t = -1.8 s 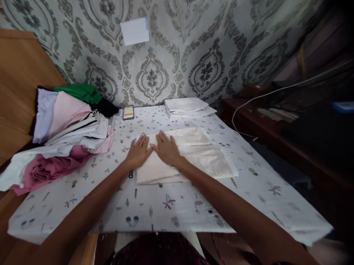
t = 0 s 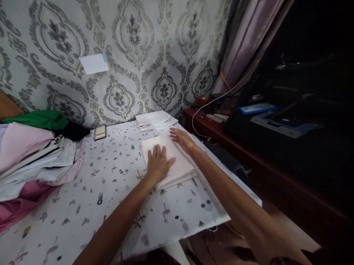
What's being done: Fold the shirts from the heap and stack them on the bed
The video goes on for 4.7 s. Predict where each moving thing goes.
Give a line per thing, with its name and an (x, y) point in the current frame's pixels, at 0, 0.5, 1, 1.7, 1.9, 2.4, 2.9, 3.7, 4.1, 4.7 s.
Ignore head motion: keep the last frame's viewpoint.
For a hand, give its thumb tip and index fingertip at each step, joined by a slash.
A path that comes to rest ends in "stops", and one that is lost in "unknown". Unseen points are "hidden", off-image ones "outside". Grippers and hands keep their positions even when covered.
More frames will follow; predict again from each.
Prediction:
cream white shirt: (168, 158) (163, 165) (164, 163) (163, 163) (164, 161) (163, 165) (165, 162) (154, 155) (154, 113) (151, 116)
left hand: (175, 157)/(164, 147) (154, 148)/(152, 142) (148, 140)/(147, 140) (151, 162)/(151, 164) (152, 194)/(161, 186) (153, 207)/(157, 203) (155, 173)/(149, 174) (137, 157)/(134, 151) unknown
right hand: (171, 128)/(165, 129) (157, 150)/(158, 143) (155, 154)/(158, 143) (154, 155)/(157, 144) (155, 153)/(156, 144) (151, 154)/(152, 144) (159, 145)/(155, 137) (169, 139)/(170, 137) (170, 109)/(171, 107) (160, 114)/(160, 111)

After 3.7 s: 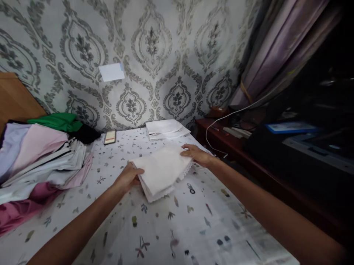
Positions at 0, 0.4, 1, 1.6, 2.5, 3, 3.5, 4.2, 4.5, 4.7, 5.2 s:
cream white shirt: (163, 169) (165, 122) (162, 124) stops
white sleeveless top with black stripes: (55, 158) (55, 158) (55, 158) (55, 158) (58, 149) (38, 137) (125, 195) (130, 212) (135, 214) (135, 194) (136, 208)
right hand: (180, 153)/(181, 150) (182, 119)/(183, 117) (171, 123)/(171, 120) (151, 149)/(149, 146) (133, 198)/(128, 193) (130, 199)/(128, 188) (126, 196)/(125, 185) (133, 205)/(133, 202) (165, 187)/(167, 189) (178, 175)/(178, 180) (154, 201)/(157, 197)

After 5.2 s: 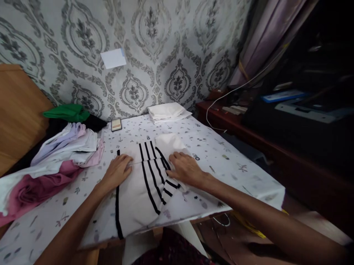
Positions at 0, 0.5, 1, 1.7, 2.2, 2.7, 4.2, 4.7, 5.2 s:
white sleeveless top with black stripes: (150, 179) (158, 170) (159, 170) (155, 158) (158, 162) (166, 168) (162, 160) (166, 161) (166, 165)
left hand: (129, 166)/(133, 162) (125, 155)/(126, 156) (126, 155)/(126, 156) (122, 144)/(121, 142) (152, 216)/(158, 216) (150, 217)/(153, 217) (147, 144)/(147, 141) (184, 204)/(196, 206) (189, 214)/(197, 216)
right hand: (168, 167)/(170, 164) (229, 138)/(231, 139) (200, 141)/(191, 140) (193, 131)/(196, 128) (217, 145)/(215, 146) (243, 168)/(234, 167) (189, 139)/(185, 136) (239, 174)/(234, 179) (242, 170)/(233, 165)

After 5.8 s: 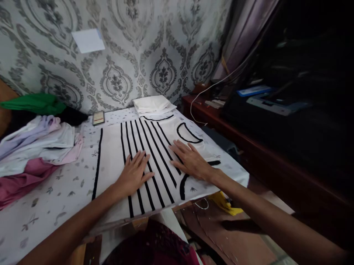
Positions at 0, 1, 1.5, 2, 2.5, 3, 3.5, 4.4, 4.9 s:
left hand: (153, 172)/(150, 155) (116, 127)/(116, 123) (109, 127)/(111, 127) (116, 139)/(124, 135) (134, 135)/(133, 137) (132, 146)/(133, 147) (103, 153)/(107, 154) (106, 140)/(105, 142) (129, 142)/(128, 133)
right hand: (172, 160)/(169, 148) (149, 119)/(149, 119) (152, 118)/(151, 118) (176, 121)/(171, 117) (180, 119)/(176, 120) (183, 123)/(180, 125) (184, 125)/(181, 124) (154, 142)/(152, 145) (141, 140)/(139, 136)

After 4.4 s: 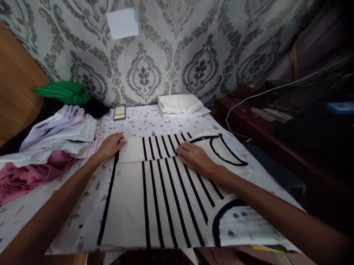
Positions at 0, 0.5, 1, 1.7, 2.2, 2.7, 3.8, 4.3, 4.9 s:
white sleeveless top with black stripes: (169, 184) (170, 182) (172, 183) (171, 190) (171, 164) (171, 165) (172, 166) (174, 168) (174, 164)
left hand: (125, 140)/(124, 142) (151, 148)/(150, 136) (125, 162)/(121, 147) (109, 233)/(110, 239) (120, 170)/(119, 168) (117, 171)/(117, 167) (119, 173)/(119, 167) (118, 174)/(118, 160) (125, 172)/(132, 163)
right hand: (181, 154)/(177, 156) (165, 148)/(162, 142) (173, 158)/(169, 147) (211, 234)/(200, 226) (183, 159)/(187, 164) (187, 159)/(189, 161) (251, 169)/(242, 158) (264, 176)/(250, 163) (206, 178)/(197, 164)

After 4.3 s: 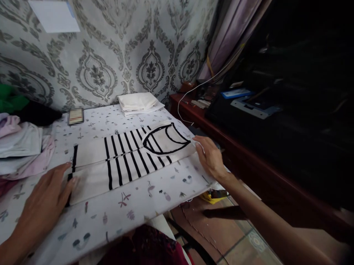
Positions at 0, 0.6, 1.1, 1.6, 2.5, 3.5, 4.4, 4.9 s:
white sleeveless top with black stripes: (133, 157) (134, 154) (134, 153) (132, 155) (135, 153) (153, 149) (151, 149) (142, 148)
left hand: (75, 179)/(74, 165) (84, 174)/(92, 164) (73, 166)/(79, 163) (83, 172)/(85, 158) (82, 145)/(80, 145) (135, 128)/(132, 128) (118, 133)/(119, 130) (106, 136)/(104, 134)
right hand: (194, 145)/(187, 139) (160, 158)/(154, 149) (146, 151)/(135, 148) (148, 150)/(140, 146) (70, 204)/(60, 197) (152, 169)/(142, 167) (123, 180)/(120, 178) (123, 182)/(113, 177)

